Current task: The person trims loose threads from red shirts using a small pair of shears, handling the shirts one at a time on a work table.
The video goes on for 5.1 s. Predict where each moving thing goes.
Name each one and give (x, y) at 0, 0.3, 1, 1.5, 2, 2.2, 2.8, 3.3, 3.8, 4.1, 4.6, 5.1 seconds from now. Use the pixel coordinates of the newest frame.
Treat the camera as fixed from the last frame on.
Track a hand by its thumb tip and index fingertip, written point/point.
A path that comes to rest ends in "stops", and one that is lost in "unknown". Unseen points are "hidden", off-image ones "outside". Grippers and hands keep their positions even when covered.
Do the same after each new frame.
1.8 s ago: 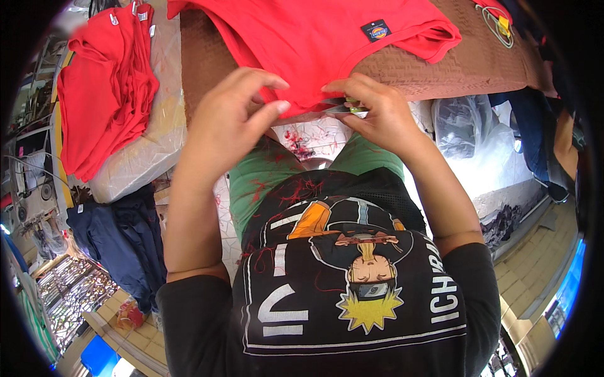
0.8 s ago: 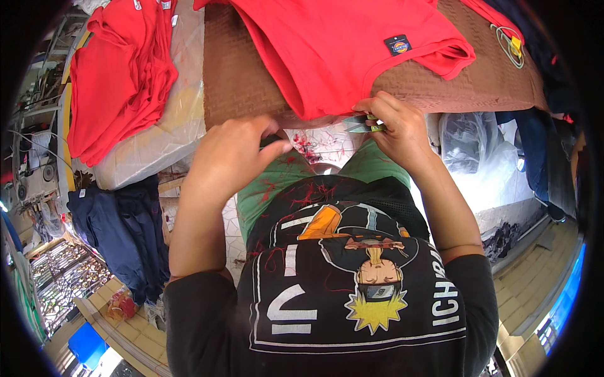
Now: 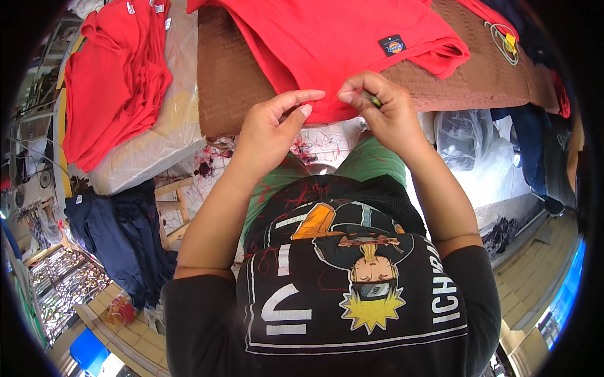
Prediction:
small thread shears: (371, 97) (369, 93) (373, 100) (370, 104) (375, 97) (375, 99) (376, 95) (370, 102) (362, 103) (360, 104) (429, 66) (503, 82)
red shirt with logo: (330, 47) (329, 44) (332, 45) (331, 45) (334, 35) (337, 33) (336, 36) (335, 37) (333, 39) (334, 39) (334, 39) (337, 5)
left hand: (309, 110)/(317, 96) (317, 101)/(318, 91) (330, 97)/(330, 98) (322, 106)/(316, 104) (333, 110)/(338, 82) (335, 110)/(336, 93) (328, 103)/(329, 98) (319, 100)/(315, 101) (321, 99)/(317, 100) (321, 99)/(318, 100) (288, 120)/(270, 116) (325, 91)/(344, 79)
right hand: (343, 98)/(343, 91) (344, 93)/(346, 86) (361, 107)/(360, 99) (356, 111)/(358, 101) (364, 106)/(366, 95) (363, 108)/(365, 97) (365, 104)/(365, 91) (357, 110)/(357, 99) (346, 113)/(348, 102) (345, 113)/(348, 103) (413, 73)/(410, 58) (472, 75)/(479, 52)

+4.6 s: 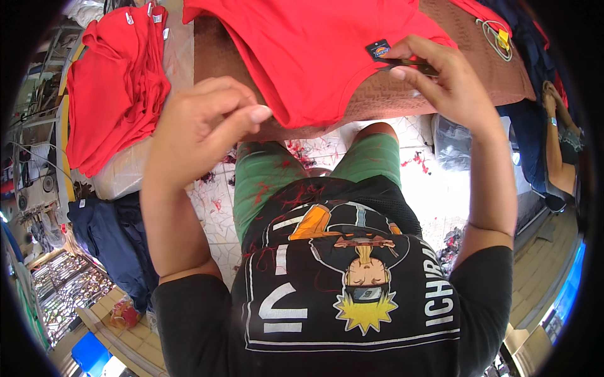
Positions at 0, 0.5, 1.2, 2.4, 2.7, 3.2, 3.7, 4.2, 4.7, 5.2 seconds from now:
small thread shears: (412, 64) (491, 75) (527, 52) (375, 78) (363, 79) (387, 82) (529, 128) (497, 66) (474, 51) (431, 74)
red shirt with logo: (316, 45) (317, 11) outside (314, 15) (316, 18) (319, 18) outside (379, 17) outside (350, 40)
left hand: (271, 126)/(256, 123) (312, 95)/(329, 83) (244, 52)/(244, 28) (316, 73)/(321, 73) (316, 77)/(324, 76) (322, 80)/(331, 75) outside (296, 29)/(284, 15) outside (276, 65)/(284, 53)
right hand: (396, 73)/(393, 58) (458, 71)/(464, 46) (506, 45)/(506, 36) (372, 89)/(365, 60) (371, 88)/(355, 64) (369, 94)/(359, 69) (507, 108)/(514, 97) (481, 59)/(484, 48) (451, 42)/(450, 26) (407, 69)/(402, 57)

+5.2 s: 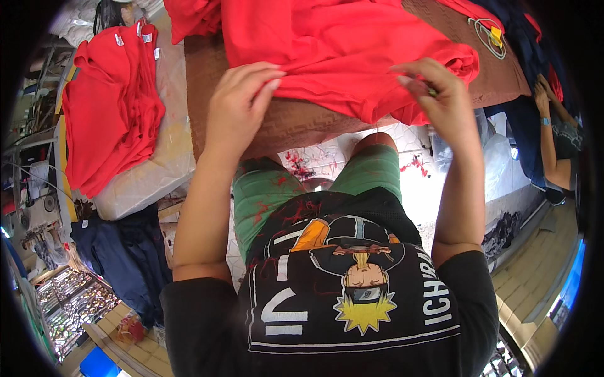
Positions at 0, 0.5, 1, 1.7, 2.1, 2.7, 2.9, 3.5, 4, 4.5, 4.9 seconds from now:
small thread shears: (427, 88) (368, 131) (400, 100) (373, 115) (364, 121) (382, 108) (381, 103) (386, 98) (412, 112) (392, 114) (417, 125)
red shirt with logo: (344, 57) (347, 64) (346, 65) (347, 65) (347, 67) (347, 65) (350, 62) (350, 63) (354, 63) stops
left hand: (272, 85)/(279, 72) (311, 102)/(315, 90) (320, 120)/(319, 102) (326, 121)/(328, 113) (325, 124)/(331, 116) (333, 110)/(336, 103) (341, 77)/(346, 77) (311, 122)/(313, 118) (338, 132)/(334, 126) (343, 112)/(341, 94) (344, 118)/(344, 95)
right hand: (403, 83)/(398, 71) (362, 134)/(357, 123) (378, 106)/(385, 86) (361, 118)/(361, 106) (361, 125)/(358, 113) (370, 111)/(369, 97) (369, 108)/(369, 94) (383, 102)/(382, 88) (394, 107)/(394, 95) (370, 111)/(372, 103) (396, 125)/(392, 120)

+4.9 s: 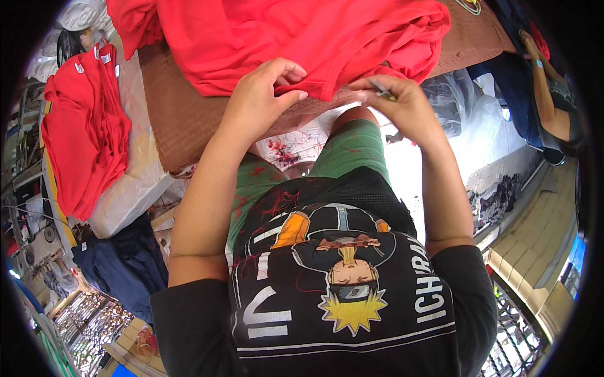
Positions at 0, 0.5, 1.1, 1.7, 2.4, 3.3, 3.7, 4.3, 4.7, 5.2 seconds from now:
small thread shears: (383, 90) (368, 96) (360, 84) (359, 100) (368, 101) (363, 87) (357, 87) (352, 87) (397, 63) (366, 5)
red shirt with logo: (307, 40) (311, 39) (308, 38) (307, 31) (309, 34) (306, 36) (305, 38) (303, 37) (310, 36) (288, 15)
left hand: (302, 96)/(298, 73) (317, 95)/(319, 70) (318, 98)/(320, 74) (317, 97)/(319, 73) (326, 102)/(340, 85) (330, 80)/(330, 83) (333, 81)/(331, 81) (331, 78)/(327, 79) (306, 112)/(285, 95) (280, 60)/(289, 26)
right hand: (359, 94)/(355, 89) (342, 95)/(340, 92) (342, 87)/(345, 84) (337, 111)/(338, 93) (348, 102)/(345, 101) (359, 94)/(361, 85) (352, 94)/(353, 85) (349, 95)/(349, 85) (386, 74)/(388, 56) (327, 5)/(326, 3)

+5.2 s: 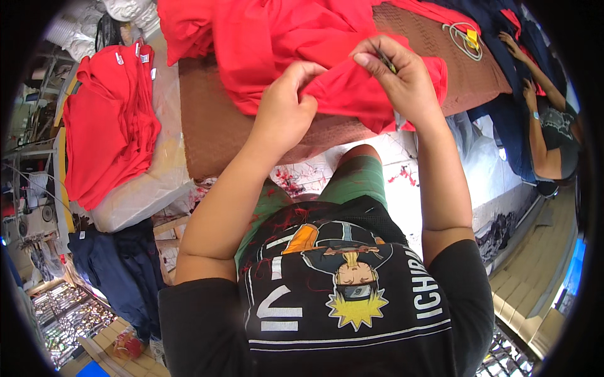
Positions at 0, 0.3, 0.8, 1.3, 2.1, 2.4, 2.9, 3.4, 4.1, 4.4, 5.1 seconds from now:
small thread shears: (386, 60) (373, 69) (359, 98) (375, 90) (442, 116) (416, 132) (452, 51) hidden hidden hidden hidden
red shirt with logo: (326, 61) (316, 59) (317, 61) (324, 60) (306, 98) (302, 94) (358, 117) outside outside (221, 81) (108, 125)
left hand: (313, 98)/(324, 70) (315, 113)/(309, 67) (318, 104)/(316, 78) (318, 96)/(317, 77) (210, 110)/(206, 98) (216, 94)/(213, 72) (221, 75)/(218, 67) (117, 39)/(172, 19) unknown
right hand: (357, 58)/(355, 55) (346, 64)/(340, 55) (350, 108)/(350, 90) (366, 97)/(367, 81) (428, 109)/(432, 111) (401, 134)/(402, 133) (540, 212)/(539, 188) unknown

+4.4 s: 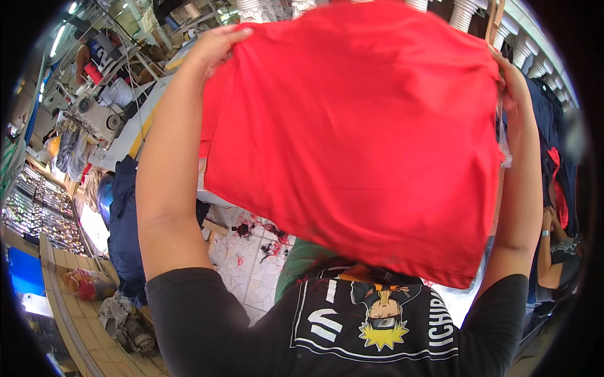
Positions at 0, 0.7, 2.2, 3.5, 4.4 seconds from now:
red shirt with logo: (354, 141) (237, 106) stops
red shirt with white tag: hidden (382, 69) (437, 144) (411, 133) (414, 166)
left hand: (243, 24)/(243, 22) (137, 79)/(137, 79) (400, 150)/(406, 148) outside (421, 204)/(421, 196)
right hand: (500, 45)/(491, 47) (448, 341)/(428, 337) (441, 180)/(449, 156) (484, 191)/(487, 200) (478, 220)/(477, 221)

